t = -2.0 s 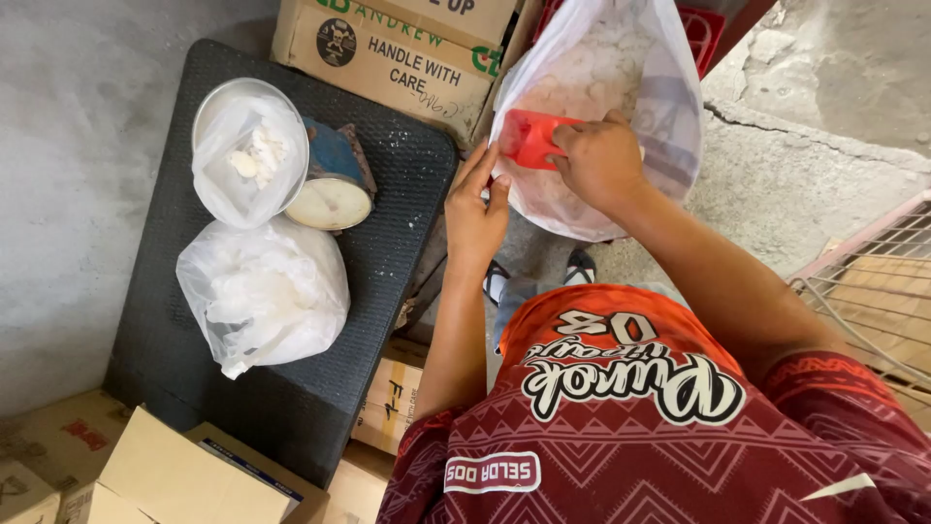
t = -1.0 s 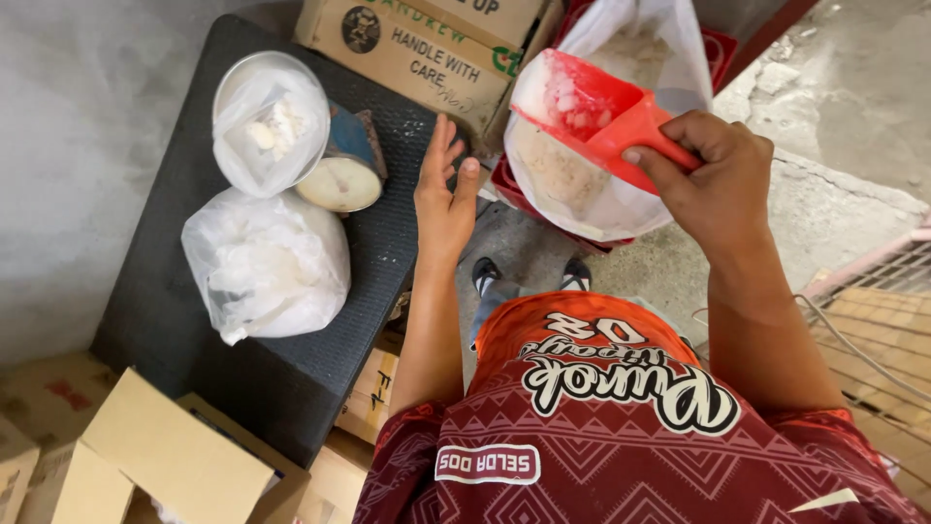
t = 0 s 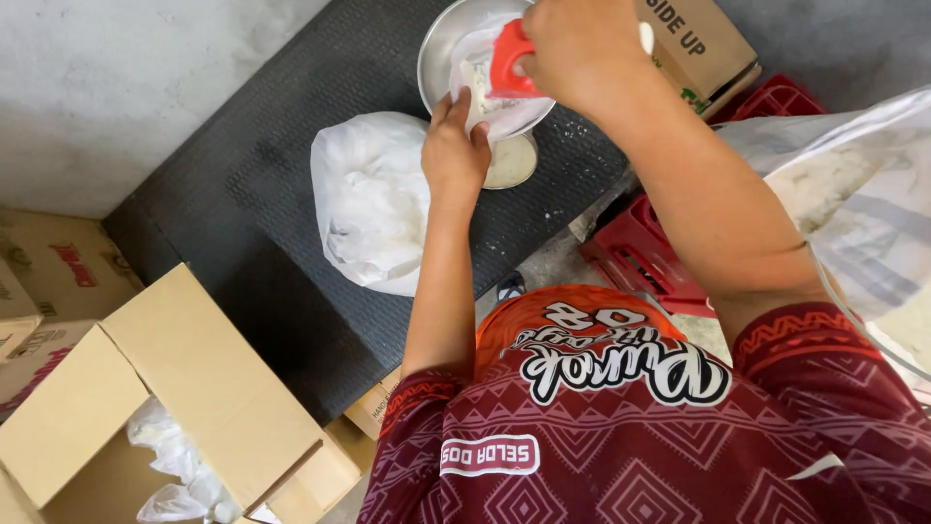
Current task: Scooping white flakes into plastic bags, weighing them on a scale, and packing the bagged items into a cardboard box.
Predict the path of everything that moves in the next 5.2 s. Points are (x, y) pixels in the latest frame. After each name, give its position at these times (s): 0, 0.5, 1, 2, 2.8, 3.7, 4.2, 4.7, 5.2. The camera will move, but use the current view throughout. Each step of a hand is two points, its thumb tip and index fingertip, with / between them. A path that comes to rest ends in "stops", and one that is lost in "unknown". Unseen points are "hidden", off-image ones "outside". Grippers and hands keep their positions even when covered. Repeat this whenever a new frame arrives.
red plastic scoop: (512, 64) (524, 54) (684, 103) (908, 213) (850, 194) (898, 209) (614, 64) (535, 43) (560, 26)
small clear plastic bag of white flakes: (483, 82) (488, 79) (514, 62) (514, 62) (514, 62) (514, 62) (502, 65) (511, 59) (507, 67)
left hand: (480, 127)/(464, 89) (482, 119)/(462, 76) (585, 132)/(582, 80) (809, 239)/(839, 203) (811, 239)/(836, 209) (731, 168)/(743, 119) (486, 45)/(489, 5) (474, 50)/(486, 10) (472, 43)/outside
right hand: (518, 73)/(537, 44) (527, 71)/(547, 39) (729, 128)/(754, 120) (903, 235)/outside (847, 213)/(870, 207) outside (652, 87)/(681, 69) (563, 42)/(568, 33) (589, 50)/(610, 26)

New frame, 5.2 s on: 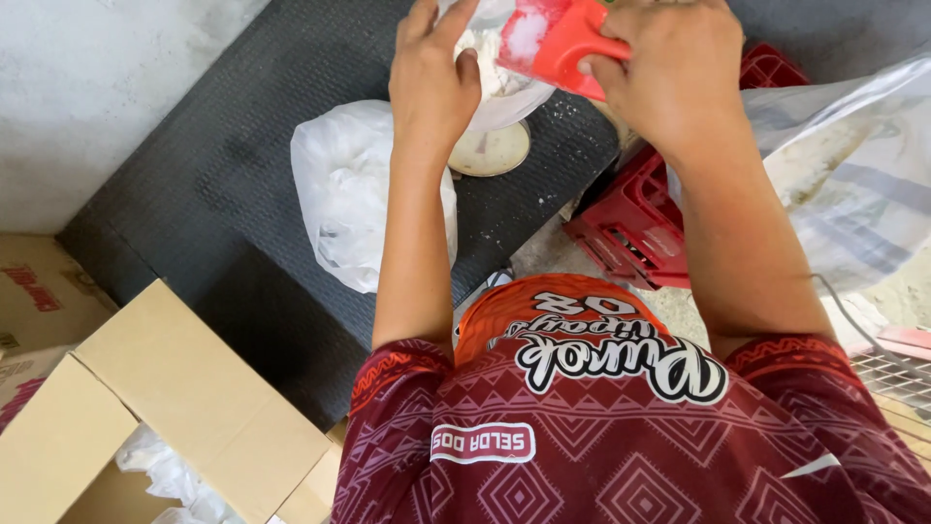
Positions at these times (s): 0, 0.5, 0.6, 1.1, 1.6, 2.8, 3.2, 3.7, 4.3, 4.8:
red plastic scoop: (561, 44) (720, 98) (788, 113) outside (881, 224) (837, 226) (830, 222) (898, 246) outside (706, 113)
left hand: (463, 56)/outside (621, 126)/(652, 74) (682, 155)/(730, 100) (849, 238)/(907, 203) (821, 252)/(856, 205) (826, 249)/(864, 204) (820, 248)/(855, 206) (838, 223)/(833, 171) (807, 220)/(793, 167) (551, 141)/(528, 95)
right hand: (593, 69)/(615, 44) (762, 137)/(789, 136) (831, 163)/(859, 165) outside (879, 247)/(901, 244) (838, 252)/(862, 248) (829, 251)/(849, 247) (928, 286)/outside outside (759, 145)/(787, 127)

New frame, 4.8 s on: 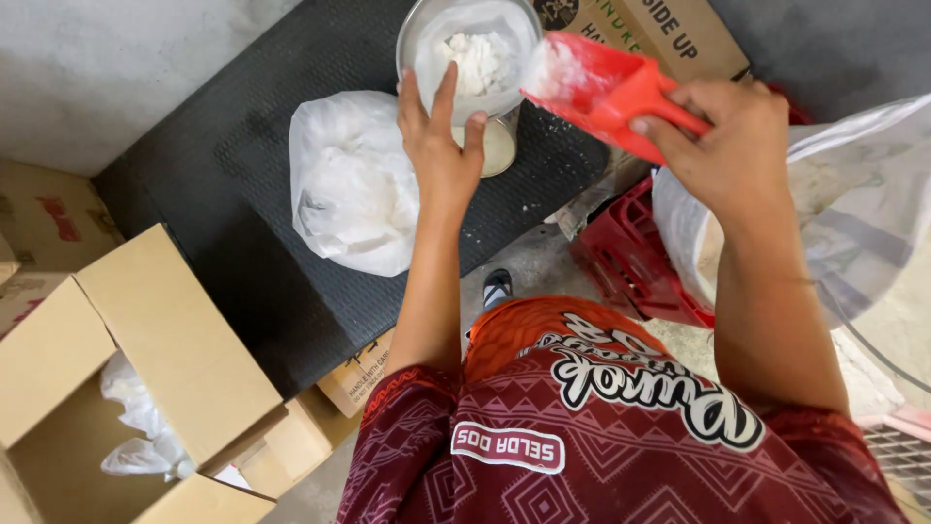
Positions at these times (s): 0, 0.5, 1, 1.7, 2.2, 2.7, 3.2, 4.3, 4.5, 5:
red plastic scoop: (602, 93) (499, 37) (526, 22) (837, 147) outside (820, 242) (802, 225) (795, 223) (803, 228) (881, 258)
left hand: (478, 115)/(451, 68) (462, 84)/(443, 50) (460, 75)/(440, 24) (674, 164)/(686, 117) (808, 237)/(831, 200) (782, 247)/(795, 206) (789, 244)/(805, 202) (782, 248)/(801, 208) (782, 248)/(803, 209) (779, 204)/(792, 153)
right hand: (648, 125)/(673, 110) (511, 57)/(524, 33) (568, 52)/(588, 27) (865, 204)/(888, 220) outside (820, 263)/(837, 265) (797, 256)/(819, 251) (792, 255)/(811, 253) (805, 258)/(826, 257) (899, 302)/(922, 314)

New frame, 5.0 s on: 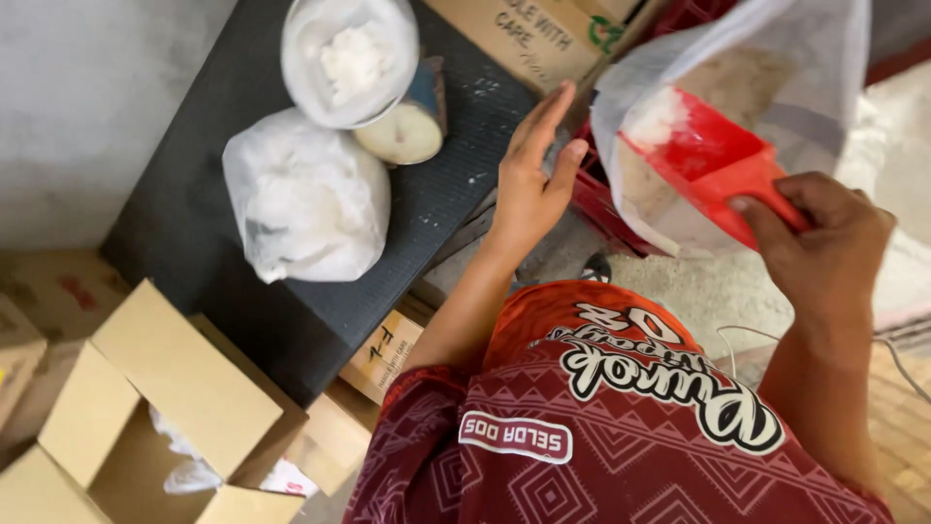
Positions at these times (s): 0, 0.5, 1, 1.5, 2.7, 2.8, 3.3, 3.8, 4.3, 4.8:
red plastic scoop: (710, 163) (385, 79) (284, 56) hidden (693, 116) (717, 140) (642, 200) stops
small clear plastic bag of white flakes: (351, 61) (351, 61) (329, 67) (327, 71) (313, 94) (313, 94) (313, 94) (313, 94) (314, 79) (209, 78)
left hand: (580, 141)/(568, 89) (326, 130)/(278, 98) (302, 117)/(267, 89) (292, 117)/(259, 84) (579, 194)/(568, 153) (604, 208)/(599, 167) (490, 198)/(474, 163) (285, 120)/(253, 100) (292, 102)/(260, 65) (171, 106)/(110, 77)
right hand: (737, 203)/(763, 209) (437, 100)/(456, 86) (326, 52)/(319, 35) unknown

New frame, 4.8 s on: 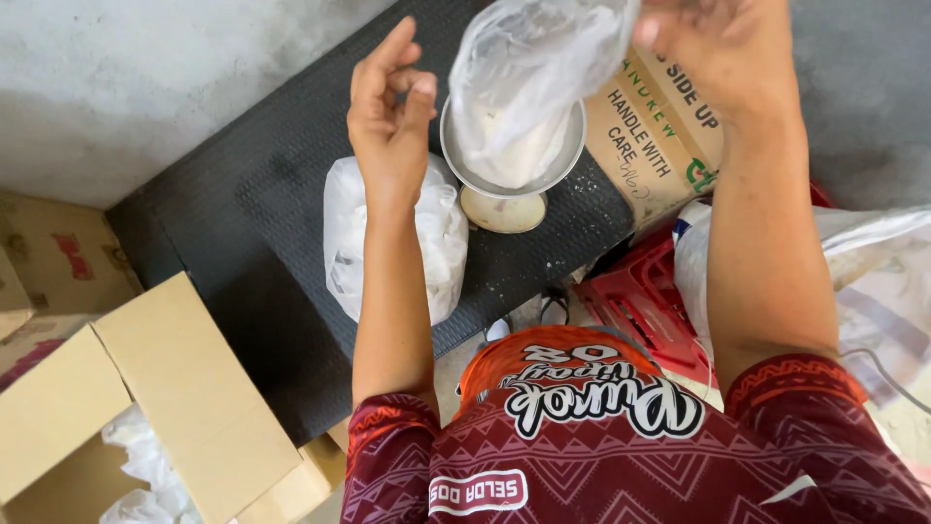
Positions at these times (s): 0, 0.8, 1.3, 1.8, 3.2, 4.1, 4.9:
small clear plastic bag of white flakes: (527, 90) (531, 89) (539, 88) (531, 98) (560, 106) (558, 129) (571, 137)
left hand: (430, 85)/(406, 34) (496, 44)/(478, 57) (524, 57)/(513, 50) unknown

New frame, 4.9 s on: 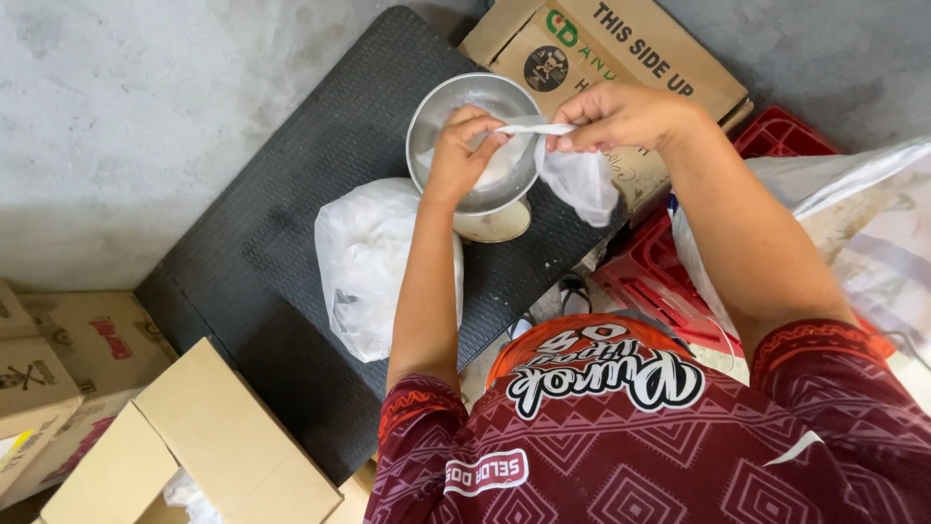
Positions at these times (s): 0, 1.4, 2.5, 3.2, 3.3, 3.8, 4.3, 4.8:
small clear plastic bag of white flakes: (512, 151) (484, 117) (467, 140) (483, 135) (482, 136) (483, 144) (470, 164) (470, 164)
left hand: (507, 138)/(505, 128) (449, 104)/(455, 88) (474, 133)/(470, 130) (474, 135)/(471, 120) (487, 143)/(477, 126) (482, 144)/(479, 139) (445, 164)/(387, 127) (458, 161)/(399, 114)
right hand: (559, 155)/(550, 154) (491, 117)/(468, 69) (482, 125)/(480, 118) (474, 121)/(479, 123) (473, 119)/(480, 121) (477, 116)/(486, 117) (484, 125)/(500, 95) (481, 141)/(496, 89)

